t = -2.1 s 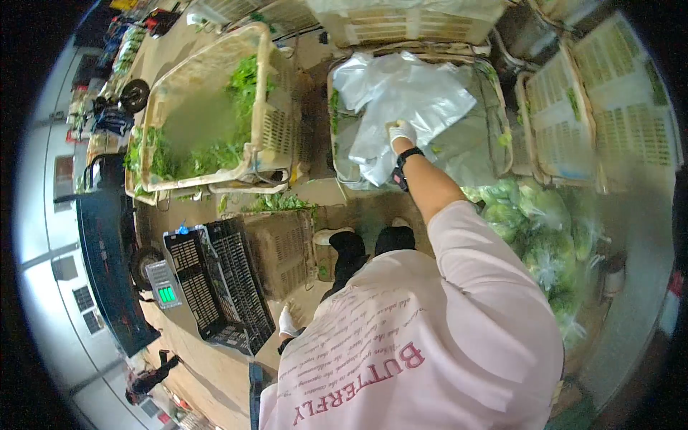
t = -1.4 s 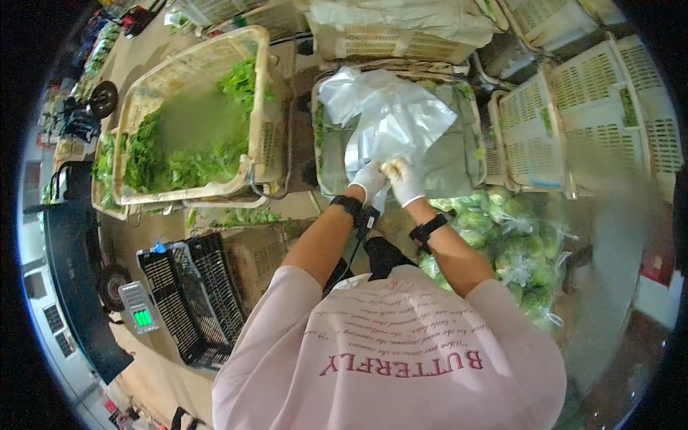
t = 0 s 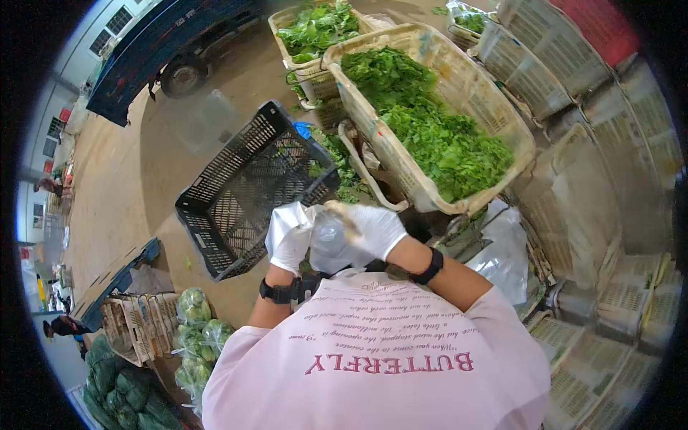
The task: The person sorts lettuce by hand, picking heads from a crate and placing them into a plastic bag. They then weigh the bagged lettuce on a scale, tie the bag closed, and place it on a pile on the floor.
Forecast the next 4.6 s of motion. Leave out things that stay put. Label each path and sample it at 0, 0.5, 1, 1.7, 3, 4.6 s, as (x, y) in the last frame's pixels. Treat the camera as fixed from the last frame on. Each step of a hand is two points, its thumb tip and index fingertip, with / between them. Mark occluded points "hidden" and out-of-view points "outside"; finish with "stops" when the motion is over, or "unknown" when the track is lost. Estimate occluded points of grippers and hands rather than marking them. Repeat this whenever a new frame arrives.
clear plastic bag: (328, 236) (270, 178) (274, 148) (237, 155) (255, 189) (271, 179)
left hand: (307, 210)/(304, 213) (257, 157)/(255, 165) (224, 155)/(223, 161) (180, 192)/(183, 196) (203, 201)/(209, 204) (228, 198)/(232, 197)
right hand: (345, 234)/(338, 206) (301, 159)/(302, 159) (279, 119)/(282, 117) (277, 97)/(288, 94) (287, 144)/(291, 136) (254, 151)/(254, 154)

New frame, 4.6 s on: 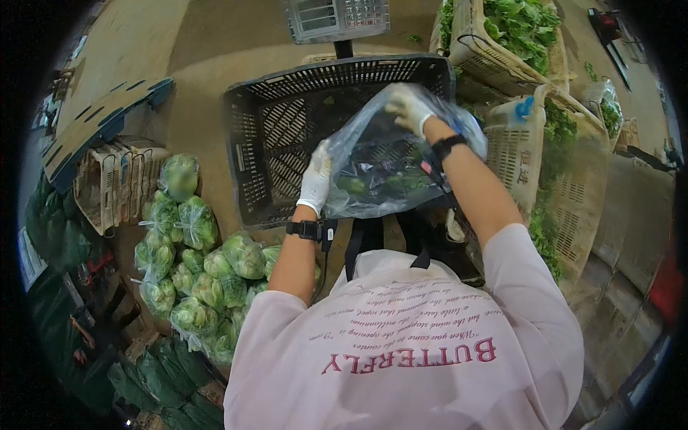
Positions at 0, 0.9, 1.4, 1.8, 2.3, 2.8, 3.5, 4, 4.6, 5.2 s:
clear plastic bag: (387, 156) (376, 149) (363, 139) stops
head of green lettuce: hidden hidden (526, 269) (514, 265) (519, 271) (547, 253) (582, 264) (568, 266) (551, 255) (541, 240)
torn lettuce leaf: hidden hidden hidden hidden hidden hidden hidden hidden (574, 263) (561, 246)
left hand: (324, 153)/(324, 142) (333, 158)/(301, 141) (393, 126)/(355, 98) (465, 135)/(443, 102) (480, 138)/(464, 106) (549, 179)/(549, 155) (598, 250)/(590, 219) (582, 250)/(570, 224) (559, 238)/(551, 205) (546, 222)/(540, 197)
right hand: (390, 107)/(383, 104) (469, 206)/(465, 190) (518, 270)/(527, 246) (508, 264)/(503, 254) (517, 280)/(512, 265) (557, 254)/(555, 233) (588, 240)/(579, 225) (584, 250)/(584, 234) (581, 223)/(580, 212) (565, 212)/(562, 204)

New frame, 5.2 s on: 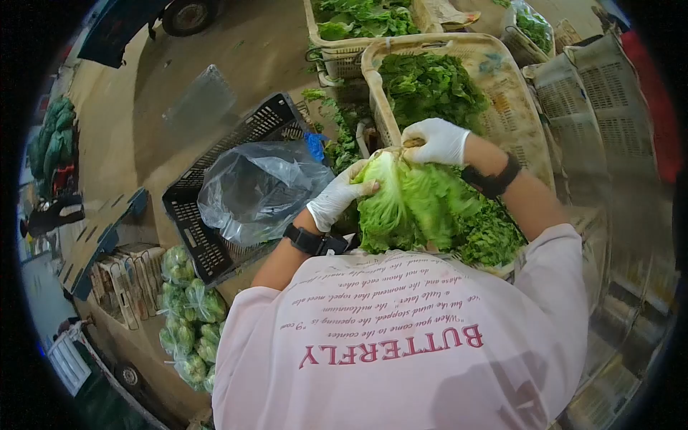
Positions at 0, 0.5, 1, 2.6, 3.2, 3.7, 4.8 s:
head of green lettuce: (392, 202) (366, 134) (414, 112) (308, 140) (285, 178) (295, 191) (289, 179)
left hand: (380, 181)/(382, 159) (369, 171)/(360, 125) (388, 156)/(402, 147) (220, 218)/(198, 232) (212, 234)/(213, 229) (222, 236)/(223, 231) (300, 138)/(280, 123)
right hand: (408, 155)/(412, 149) outside (439, 116)/(424, 117) (315, 183)/(303, 166) (297, 180)/(284, 157) (308, 186)/(291, 166) (516, 206)/(534, 208)

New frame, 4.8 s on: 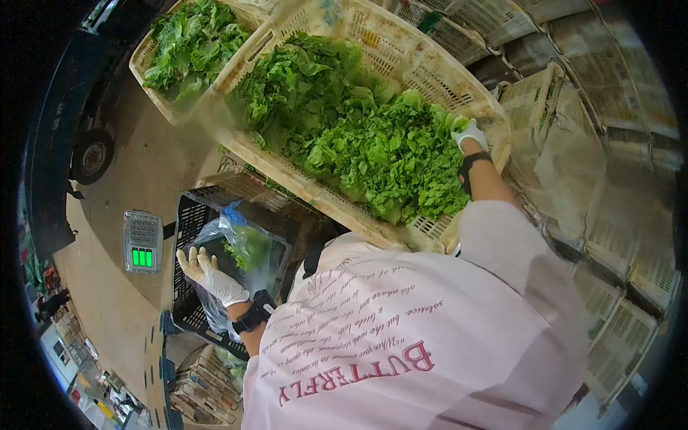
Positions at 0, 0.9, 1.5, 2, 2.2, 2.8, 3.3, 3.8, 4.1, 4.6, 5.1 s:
head of green lettuce: (443, 134) (391, 167) (278, 231) (343, 196) (352, 186) (336, 165) (323, 162) (354, 149) (312, 169) (270, 235) (237, 269)
torn lettuce leaf: hidden hidden hidden (270, 230) (235, 174) hidden hidden hidden hidden hidden hidden
left hand: (199, 251)/(181, 249) (254, 227)/(242, 195) (211, 258)/(216, 226) (258, 198)/(269, 186) (221, 133)/(222, 121) (308, 186)/(315, 169) (290, 178)/(290, 168) (161, 91)/(150, 79) (237, 159)/(267, 140) (199, 287)/(203, 260) (208, 318)/(208, 310)
right hand: (452, 131)/(474, 118) (386, 168)/(356, 162) (267, 226)/(254, 204) (344, 171)/(325, 174) (351, 166)/(329, 169) (331, 142)/(316, 126) (323, 142)/(325, 109) (379, 139)/(346, 129) (317, 129)/(305, 119) (245, 238)/(240, 217) (208, 268)/(213, 276)

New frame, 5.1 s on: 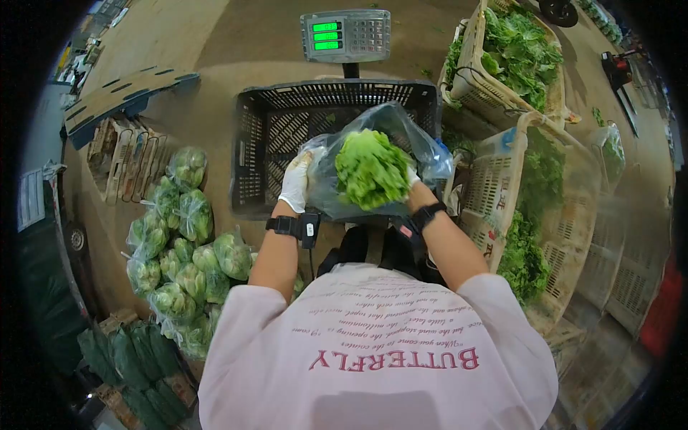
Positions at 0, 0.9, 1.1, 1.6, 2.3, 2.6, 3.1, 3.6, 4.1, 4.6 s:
clear plastic bag: (371, 161) (356, 155) (352, 159) (337, 148) stops
head of green lettuce: (373, 169) (348, 148) (349, 142) stops
head of green lettuce: hidden hidden hidden (511, 311) (544, 317) (558, 273) (530, 209) (509, 230) (505, 226) (507, 185)
torn lettuce leaf: hidden hidden hidden hidden hidden hidden hidden (539, 175) (577, 79) hidden
left hand: (313, 152)/(322, 149) (314, 160)/(320, 156) (303, 148)/(309, 145) (335, 113)/(306, 94) (482, 144)/(475, 117) (543, 237)/(556, 204) (510, 183)/(500, 149) (495, 195)/(492, 165) (480, 183)/(485, 167) (483, 150)/(482, 142)
right hand: (391, 143)/(368, 146) (373, 128)/(385, 148) (360, 125)/(346, 131) (518, 299)/(542, 292) (547, 330)/(546, 319) (554, 281)/(549, 262) (552, 217)/(555, 213) (530, 179)/(534, 161) (561, 89)/(552, 81) (527, 186)/(517, 166)

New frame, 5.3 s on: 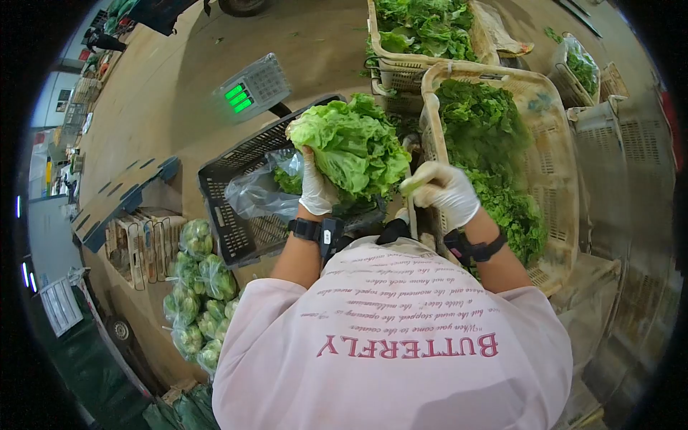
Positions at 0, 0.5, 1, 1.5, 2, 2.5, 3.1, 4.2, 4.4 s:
head of green lettuce: (349, 145) (364, 162) (372, 178) (373, 188) (380, 173) (382, 182) (380, 177) (331, 165) (322, 178)
left hand: (308, 143)/(331, 132) (356, 166)/(333, 121) (374, 180)/(356, 131) (363, 182)/(364, 146) (364, 158)/(354, 127) (355, 162)/(370, 144) (352, 154)/(360, 134) (293, 169)/(317, 157) (299, 182)/(310, 164)
right hand: (416, 181)/(414, 171) (383, 149)/(384, 133) (383, 157)/(390, 149) (425, 62)/(420, 59) (370, 135)/(376, 116) (403, 101)/(408, 96) (365, 128)/(369, 118) (391, 149)/(389, 134) (331, 173)/(338, 152)

